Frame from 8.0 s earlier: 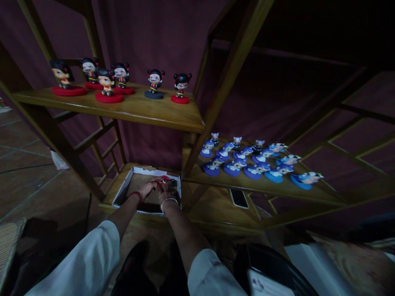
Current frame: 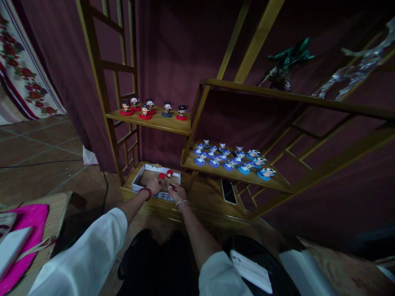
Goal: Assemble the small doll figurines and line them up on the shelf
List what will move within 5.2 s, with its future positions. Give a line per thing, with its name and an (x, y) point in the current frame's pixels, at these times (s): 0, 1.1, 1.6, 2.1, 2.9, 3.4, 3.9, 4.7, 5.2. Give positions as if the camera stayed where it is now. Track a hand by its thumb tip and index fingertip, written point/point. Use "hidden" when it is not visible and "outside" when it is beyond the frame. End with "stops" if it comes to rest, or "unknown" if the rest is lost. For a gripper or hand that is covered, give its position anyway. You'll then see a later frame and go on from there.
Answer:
small black-haired doll figurine: (172, 187) (172, 186) (172, 186) (175, 182) (170, 197) (169, 209) (169, 225) (170, 217) (170, 213)
round red figurine base: (162, 176) hidden hidden hidden (161, 194) (160, 221) (158, 231) (161, 228) (161, 228)
left hand: (160, 187)/(164, 184) (168, 179)/(166, 177) (168, 180)/(167, 177) (169, 179)/(167, 177) (165, 195)/(167, 196) (160, 215)/(164, 223) (158, 226)/(161, 233) (159, 225)/(163, 229) (159, 232)/(163, 223)
right hand: (169, 187)/(168, 185) (169, 186)/(170, 186) (170, 186)/(170, 186) (172, 183)/(172, 180) (168, 197)/(168, 192) unknown

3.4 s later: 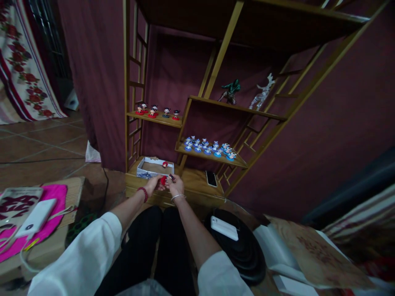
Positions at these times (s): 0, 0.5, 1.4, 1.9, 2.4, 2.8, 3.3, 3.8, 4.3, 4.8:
left hand: (163, 176)/(166, 181) (162, 182)/(164, 187) (163, 182)/(166, 184) (163, 183)/(166, 178) (164, 181)/(167, 177) (163, 184)/(165, 179) (160, 185)/(162, 181) (159, 185)/(161, 181) stops

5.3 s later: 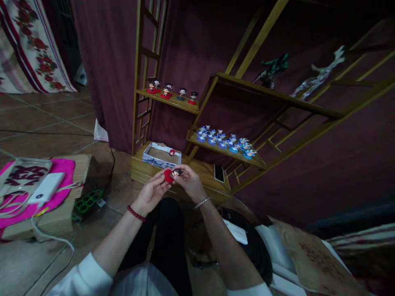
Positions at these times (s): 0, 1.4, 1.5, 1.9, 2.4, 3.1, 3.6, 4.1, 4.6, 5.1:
small black-haired doll figurine: (177, 173) (174, 172) (174, 172) (173, 170) (172, 169) stops
right hand: (174, 177)/(174, 169) (171, 176)/(170, 168) (171, 176)/(170, 168) (170, 173)/(170, 166) (169, 172)/(170, 165) (168, 171)/(168, 166) (167, 173)/(166, 166) (167, 174)/(166, 168) (167, 173)/(166, 167) (167, 173)/(166, 164)

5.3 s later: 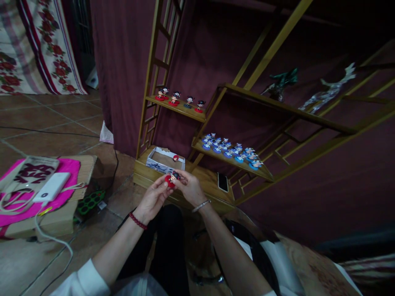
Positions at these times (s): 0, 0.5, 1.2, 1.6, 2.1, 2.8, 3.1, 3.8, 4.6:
small black-haired doll figurine: (174, 177) (175, 171) (174, 154) (175, 149) (176, 147) (179, 136) (183, 128) (191, 105) (193, 99)
round red figurine base: (169, 181) (170, 176) (172, 159) (173, 154) (174, 152) (178, 140) (181, 132) (189, 110) (192, 104)
left hand: (170, 184)/(170, 175) (170, 180)/(170, 171) (171, 164)/(169, 156) (172, 159)/(170, 152) (172, 157)/(171, 150) (175, 145)/(174, 139) (177, 138)/(176, 133) (182, 121)/(184, 111) (185, 118)/(192, 105)
right hand: (172, 180)/(171, 172) (174, 176)/(174, 166) (173, 164)/(172, 154) (173, 160)/(172, 151) (172, 158)/(172, 150) (174, 148)/(175, 143) (178, 140)/(179, 133) (185, 118)/(188, 110) (188, 110)/(191, 103)

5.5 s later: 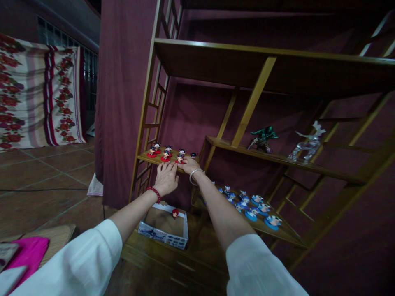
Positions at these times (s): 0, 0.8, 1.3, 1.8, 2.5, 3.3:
left hand: (177, 176)/(178, 165) (174, 178)/(178, 165) (174, 178)/(178, 165) (173, 181)/(178, 165) (171, 184)/(178, 164) (165, 184)/(173, 165)

